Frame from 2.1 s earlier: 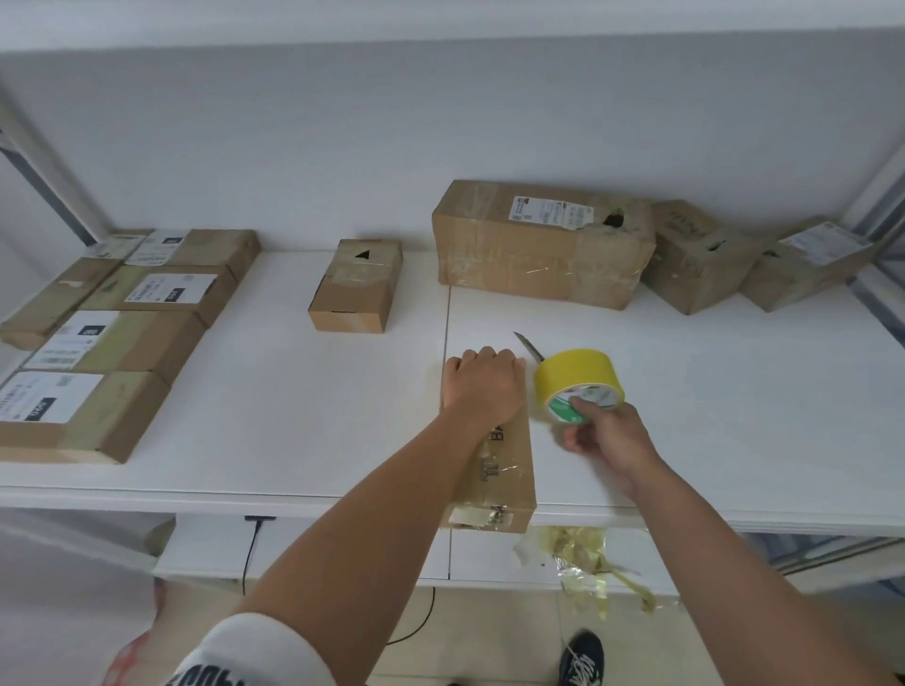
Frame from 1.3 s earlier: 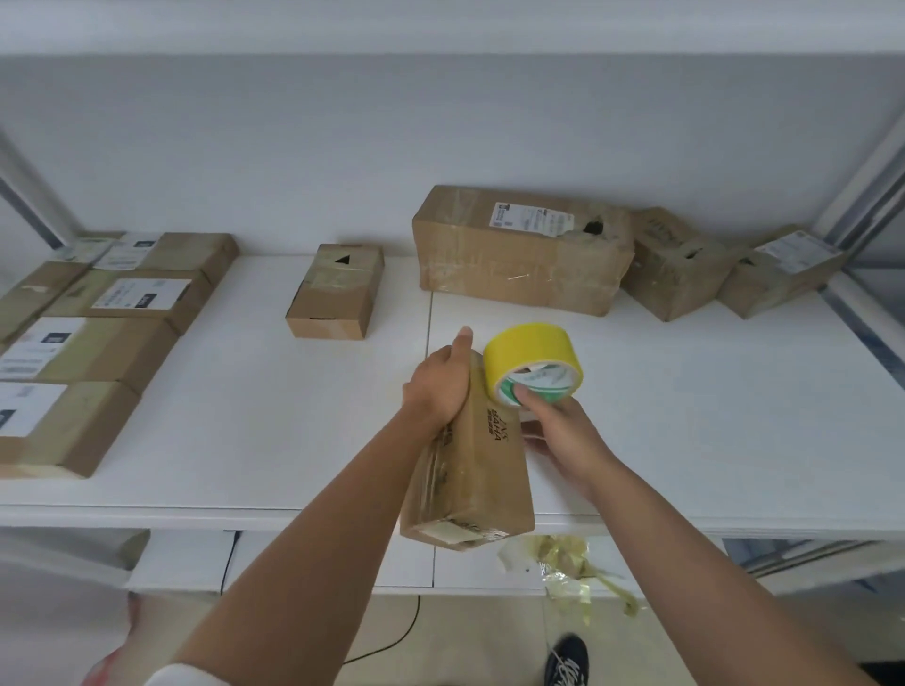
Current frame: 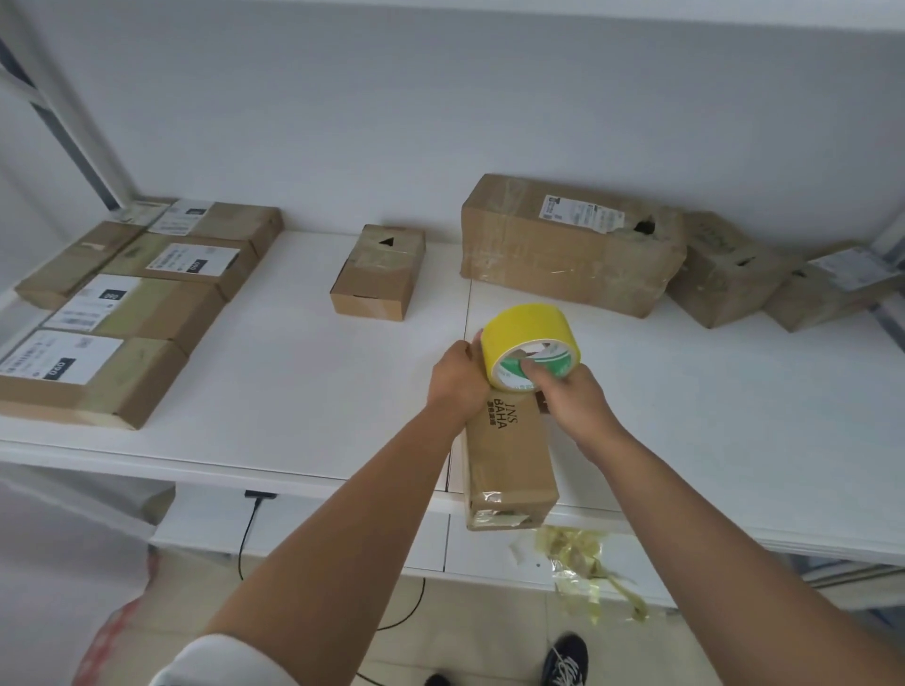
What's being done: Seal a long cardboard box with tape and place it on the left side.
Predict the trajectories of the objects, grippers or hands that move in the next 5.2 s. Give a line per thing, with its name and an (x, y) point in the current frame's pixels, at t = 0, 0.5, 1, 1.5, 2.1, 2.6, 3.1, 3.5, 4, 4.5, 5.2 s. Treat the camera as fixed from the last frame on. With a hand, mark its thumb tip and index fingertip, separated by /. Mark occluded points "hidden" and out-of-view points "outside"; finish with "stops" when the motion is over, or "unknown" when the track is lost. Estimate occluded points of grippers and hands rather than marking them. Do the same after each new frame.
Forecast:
long cardboard box with BAHA print: (508, 446) (508, 443) (504, 445) (503, 449) (489, 445) (490, 449) (484, 448) stops
yellow tape roll: (529, 347) (563, 348) (582, 362) (585, 376) (600, 395) (617, 419) (650, 417) (697, 417) stops
slim metal utility knife: (555, 353) (555, 353) (555, 353) (555, 353) (555, 353) (555, 353) (555, 353) (555, 353) (567, 345) (569, 286) (596, 304)
left hand: (477, 339)/(482, 368) (493, 342)/(489, 359) (510, 334)/(484, 356) (514, 345)/(517, 326) (507, 339)/(508, 326) (521, 350)/(513, 349) (532, 354)/(513, 356) (529, 352)/(516, 363) (533, 352)/(520, 360) (523, 350)/(517, 358) (488, 341)/(481, 366)
right hand: (522, 361)/(521, 367) (536, 368)/(536, 365) (572, 375)/(569, 384) (554, 394)/(549, 410) (603, 408)/(604, 399) (628, 426)/(630, 407) (645, 434)/(647, 377) (629, 354)/(618, 319) (579, 384)/(556, 335) (557, 290)/(562, 284) (579, 287)/(572, 311)

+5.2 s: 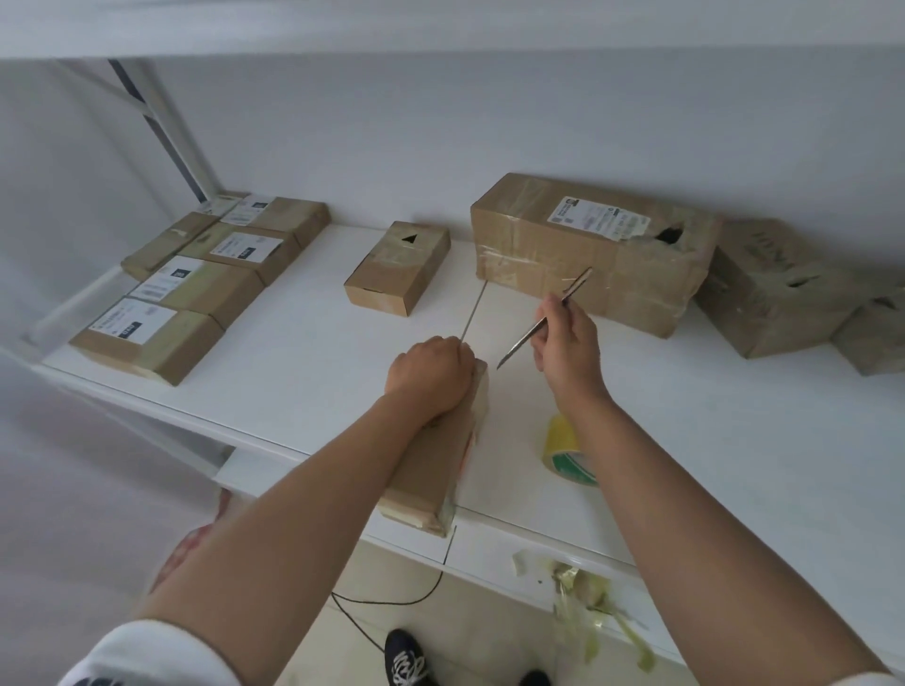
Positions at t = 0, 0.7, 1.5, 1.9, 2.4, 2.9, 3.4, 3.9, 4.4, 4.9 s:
long cardboard box with BAHA print: (438, 446) (438, 449) (438, 450) (438, 450) (439, 448) (438, 450) (439, 448) (395, 432) (381, 438) (386, 439)
slim metal utility knife: (544, 318) (514, 343) (534, 331) (550, 332) (567, 353) stops
left hand: (458, 344)/(452, 368) (462, 341)/(455, 368) (461, 340)/(454, 368) (460, 340)/(454, 370) (460, 340)/(453, 368) (459, 343)/(453, 367) (467, 346)/(452, 367) (431, 333)/(412, 355) (411, 334)/(396, 359) (411, 334)/(396, 357)
right hand: (550, 298)/(538, 322) (517, 332)/(506, 349) (534, 323)/(522, 334) (548, 327)/(540, 318) (529, 344)/(502, 341) (500, 402)/(488, 394) (490, 382)/(501, 394) (483, 389)/(494, 397) (452, 413)/(463, 416) (447, 418)/(478, 389)

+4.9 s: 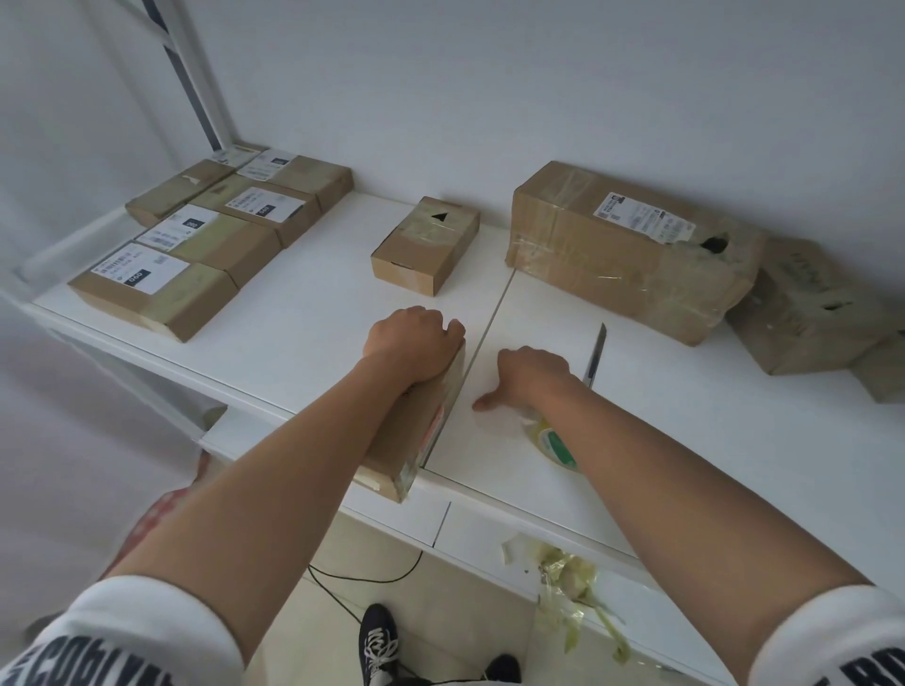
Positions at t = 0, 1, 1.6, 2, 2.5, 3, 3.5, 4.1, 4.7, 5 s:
long cardboard box with BAHA print: (413, 420) (417, 421) (415, 421) (413, 421) (417, 418) (361, 375) (295, 369) (262, 276) (183, 212) (171, 210)
left hand: (449, 316)/(430, 338) (449, 318)/(430, 340) (450, 315)/(431, 339) (470, 336)/(440, 354) (471, 340)/(435, 334) (302, 256)/(332, 294) (239, 278)/(250, 245) (248, 295)/(223, 219) (105, 218)/(135, 204) (87, 210)/(126, 216)
right hand: (474, 405)/(507, 379) (478, 427)/(500, 368) (466, 417)/(501, 367) (465, 370)/(503, 363) (484, 328)/(498, 339) (352, 290)/(337, 312) (274, 274)/(285, 268) (279, 239)/(262, 252) (106, 229)/(156, 197) (75, 246)/(115, 191)

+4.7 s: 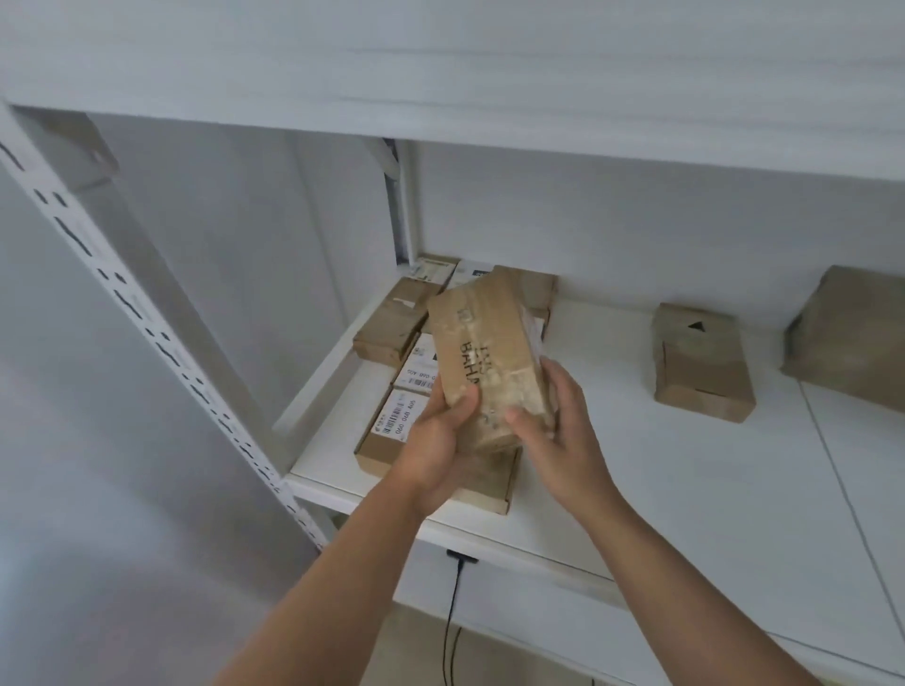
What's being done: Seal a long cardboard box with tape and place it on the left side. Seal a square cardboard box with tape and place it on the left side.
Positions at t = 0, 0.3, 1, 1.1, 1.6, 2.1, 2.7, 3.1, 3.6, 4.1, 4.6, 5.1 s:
long cardboard box with BAHA print: (488, 359) (464, 356) (386, 352) (377, 352) (355, 360) (361, 375) stops
small flat cardboard box with black triangle: (701, 361) (701, 361) (701, 361) (701, 361) (701, 361) (701, 361) (701, 361) (701, 361) (701, 361) (701, 361) (701, 361) (726, 417)
left hand: (481, 393)/(485, 366) (438, 379)/(461, 377) (356, 356)/(383, 352) (343, 352)/(370, 355) (305, 369)/(308, 362) (313, 395)/(312, 395) (338, 384)/(341, 354) (492, 398)/(499, 389) (840, 530)/(834, 521) (904, 508)/(892, 500) (700, 428)/(660, 383) (712, 394)/(683, 415)
right hand: (504, 410)/(531, 361) (442, 429)/(499, 361) (370, 381)/(394, 342) (361, 374)/(390, 343) (336, 380)/(345, 373) (349, 391)/(359, 394) (400, 380)/(410, 394) (566, 418)/(556, 425) outside outside (769, 432)/(758, 412) (796, 430)/(772, 452)

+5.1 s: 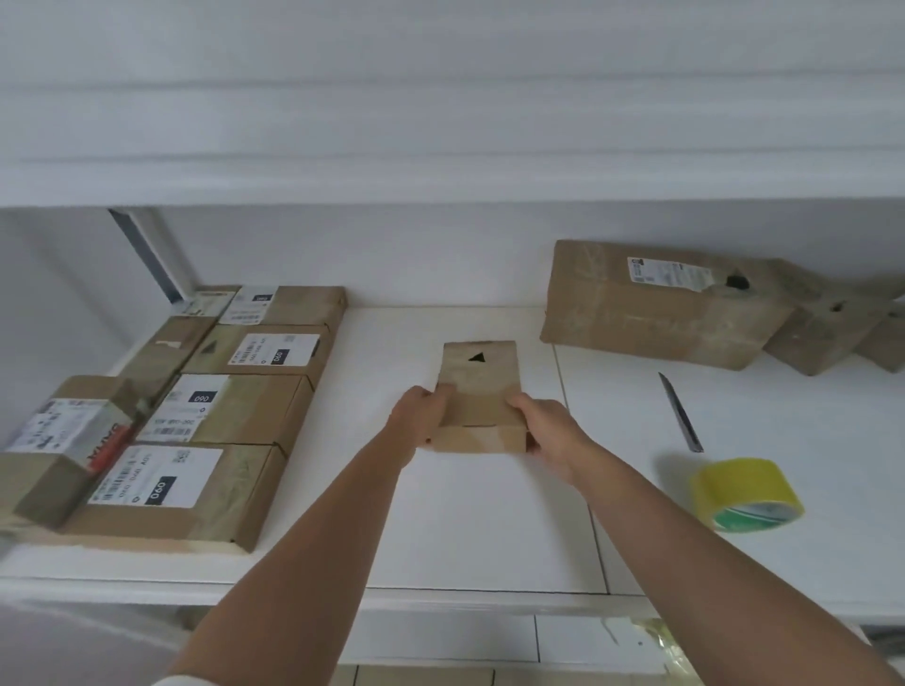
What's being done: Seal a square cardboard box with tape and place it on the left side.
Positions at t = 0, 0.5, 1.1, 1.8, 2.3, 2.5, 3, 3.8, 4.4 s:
yellow tape roll: (745, 496) (745, 496) (715, 498) (708, 498) (723, 492) (737, 455) (667, 469) (697, 522) (832, 507)
small flat cardboard box with black triangle: (478, 395) (538, 479) (575, 524) (583, 535) (583, 535) (583, 535) (583, 535) (610, 551) (794, 553)
left hand: (445, 378)/(438, 402) (531, 422)/(500, 450) (547, 465)/(499, 488) (636, 492)/(625, 487) (649, 497)/(647, 503) (654, 483)/(672, 468) (600, 477)/(596, 471) (575, 497)/(585, 494) (735, 476)/(750, 487)
right hand: (506, 397)/(498, 420) (586, 501)/(593, 504) (710, 477)/(730, 485) (713, 481)/(736, 489) (743, 481)/(765, 483) (760, 443)/(789, 449) (668, 441)/(700, 456) (665, 472)/(710, 509) (833, 467)/(865, 490)

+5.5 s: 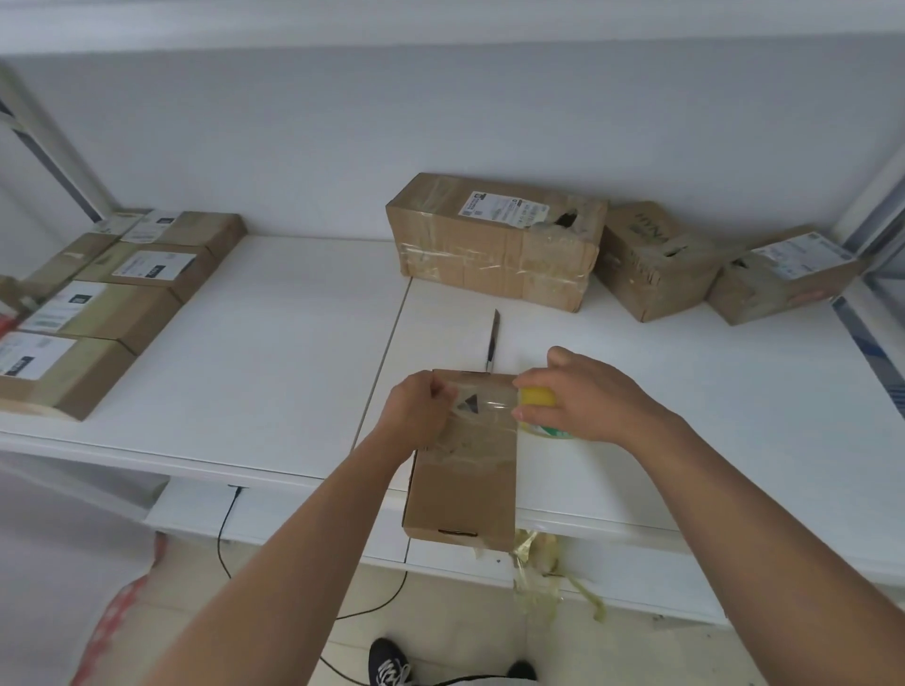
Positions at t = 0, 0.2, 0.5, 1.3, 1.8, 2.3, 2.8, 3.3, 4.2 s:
yellow tape roll: (546, 410) (544, 411) (544, 406) (539, 406) (540, 406) (542, 410) (547, 407) (572, 403) (572, 403)
left hand: (445, 383)/(445, 397) (445, 384)/(445, 394) (445, 387)/(446, 393) (447, 393)/(437, 392) (440, 395)/(437, 389) (447, 396)/(451, 384) (482, 384)/(471, 345) (456, 387)/(462, 366) (466, 389)/(465, 368)
right hand: (512, 407)/(513, 380) (511, 408)/(513, 381) (511, 402)/(515, 378) (505, 402)/(510, 379) (507, 403)/(510, 380) (510, 404)/(511, 378) (518, 407)/(522, 362) (511, 423)/(499, 402) (503, 442)/(496, 409)

